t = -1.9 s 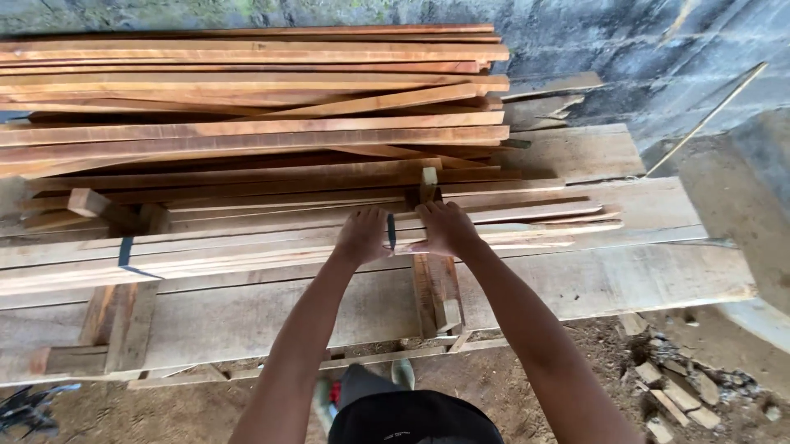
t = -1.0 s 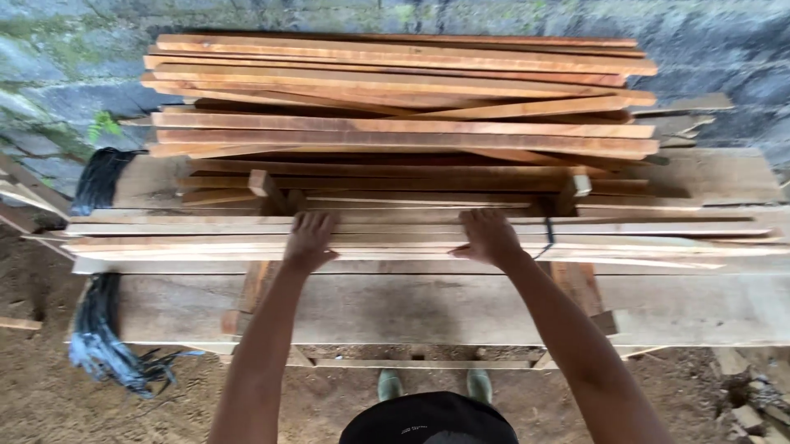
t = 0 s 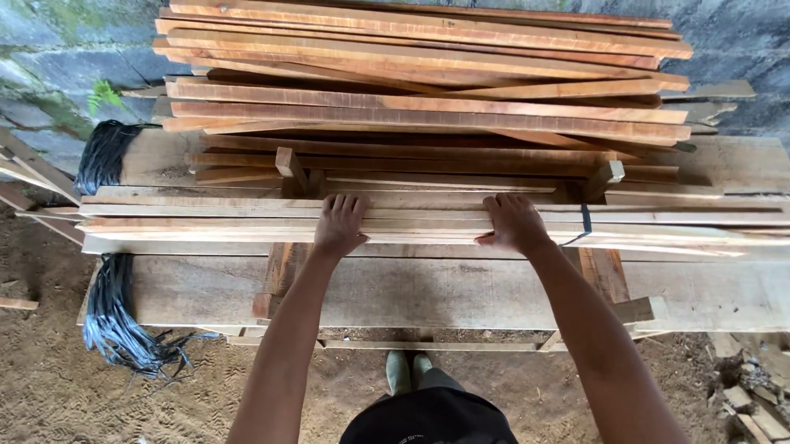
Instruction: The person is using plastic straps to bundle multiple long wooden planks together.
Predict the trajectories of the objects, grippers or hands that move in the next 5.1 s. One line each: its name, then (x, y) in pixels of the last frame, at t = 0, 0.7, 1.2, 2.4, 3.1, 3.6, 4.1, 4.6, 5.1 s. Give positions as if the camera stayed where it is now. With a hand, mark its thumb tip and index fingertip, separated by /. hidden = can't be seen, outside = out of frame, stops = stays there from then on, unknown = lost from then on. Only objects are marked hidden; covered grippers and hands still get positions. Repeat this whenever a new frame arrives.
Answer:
strapped bundle of pale wooden planks: (444, 222) (440, 220) (437, 220) (365, 226) (363, 230) (357, 226) (377, 226) (331, 224) (358, 233)
left hand: (361, 240)/(362, 204) (358, 240)/(359, 209) (264, 243)/(252, 197) (203, 226)/(195, 204) (101, 196)/(109, 197) (82, 208)/(107, 199) (112, 209)/(128, 209) (76, 207)/(78, 193) (111, 204)/(111, 201)
right hand: (478, 243)/(488, 204) (470, 241)/(478, 204) (333, 240)/(346, 203) (272, 241)/(285, 203) (187, 243)/(195, 201) (141, 243)/(156, 207) (144, 239)/(161, 206) (137, 238)/(163, 202) (200, 240)/(201, 199)

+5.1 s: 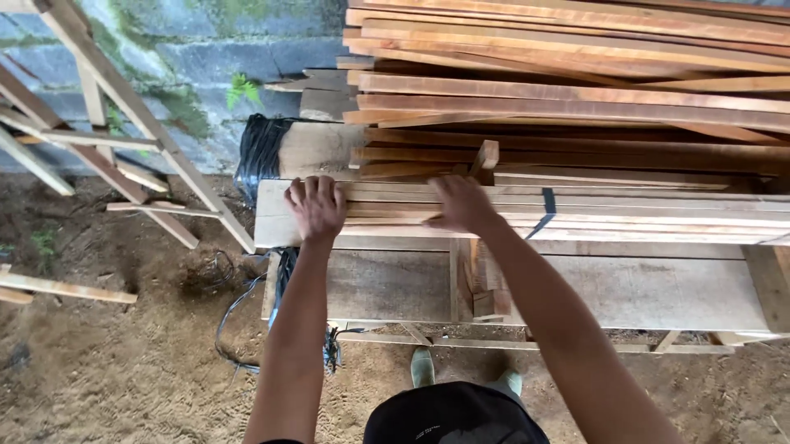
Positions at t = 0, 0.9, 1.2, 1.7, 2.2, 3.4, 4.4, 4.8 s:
strapped bundle of pale wooden planks: (654, 215) (661, 208) (669, 211) (671, 216) (654, 208) (664, 224) (645, 220) (647, 215)
left hand: (338, 187)/(330, 185) (337, 184)/(330, 184) (400, 189)/(392, 172) (559, 231)/(540, 190) (571, 222)/(564, 184) (579, 238)/(575, 201) (561, 224)/(556, 194) (625, 225)/(632, 198)
right hand: (428, 224)/(433, 182) (462, 221)/(484, 186) (480, 223)/(483, 184) (578, 231)/(587, 195) (646, 225)/(651, 192) (715, 244)/(733, 213) (699, 222)/(706, 196) (634, 219)/(635, 194)

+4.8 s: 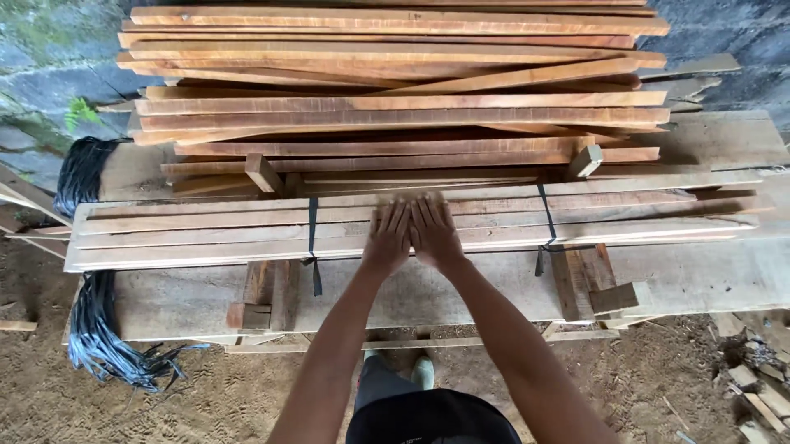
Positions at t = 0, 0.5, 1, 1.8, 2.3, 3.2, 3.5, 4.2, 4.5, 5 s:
strapped bundle of pale wooden planks: (426, 223) (422, 218) (423, 219) (423, 219) (419, 224) (430, 196) (426, 195) (431, 196) (429, 195) (427, 205)
left hand: (408, 234)/(411, 208) (359, 244)/(345, 205) (333, 245)/(343, 204) (327, 250)/(342, 205) (321, 243)/(333, 209) (378, 220)/(373, 170) (362, 222)/(354, 180) (361, 222)/(353, 184) (364, 219)/(353, 186) (363, 229)/(354, 191)
right hand: (410, 229)/(411, 204) (480, 234)/(499, 193) (499, 247)/(496, 196) (509, 239)/(497, 198) (524, 236)/(514, 208) (429, 215)/(420, 172) (481, 213)/(485, 173) (478, 214)/(487, 179) (477, 214)/(487, 180) (482, 223)/(492, 189)

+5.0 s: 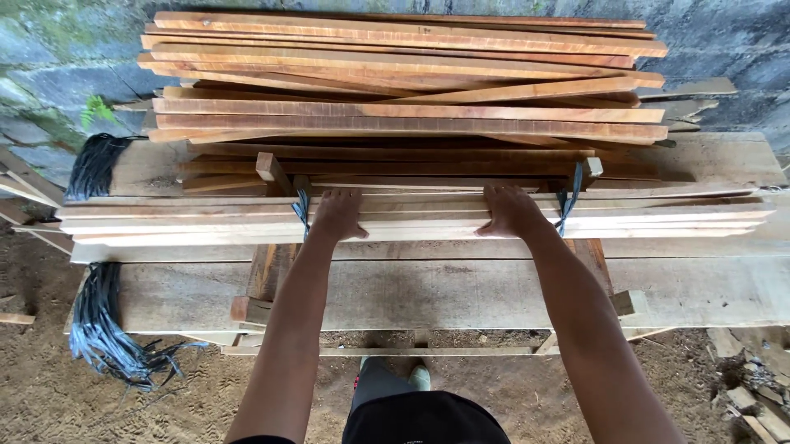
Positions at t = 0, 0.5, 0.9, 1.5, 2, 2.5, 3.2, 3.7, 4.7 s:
strapped bundle of pale wooden planks: (426, 215) (427, 234) (427, 244) (431, 242) (428, 228) (427, 225) (428, 223) (421, 235) (420, 244)
left hand: (362, 236)/(354, 199) (362, 253)/(355, 212) (363, 262)/(357, 213) (363, 250)/(357, 211) (356, 244)/(351, 214) (358, 244)/(351, 214) (356, 242)/(351, 218) (354, 245)/(358, 263) (333, 247)/(339, 264)
right hand: (480, 235)/(490, 201) (481, 255)/(493, 221) (478, 260)/(492, 225) (477, 248)/(486, 206) (477, 240)/(490, 207) (476, 239)/(489, 208) (473, 224)/(489, 207) (450, 204)/(461, 197) (441, 215)/(474, 235)

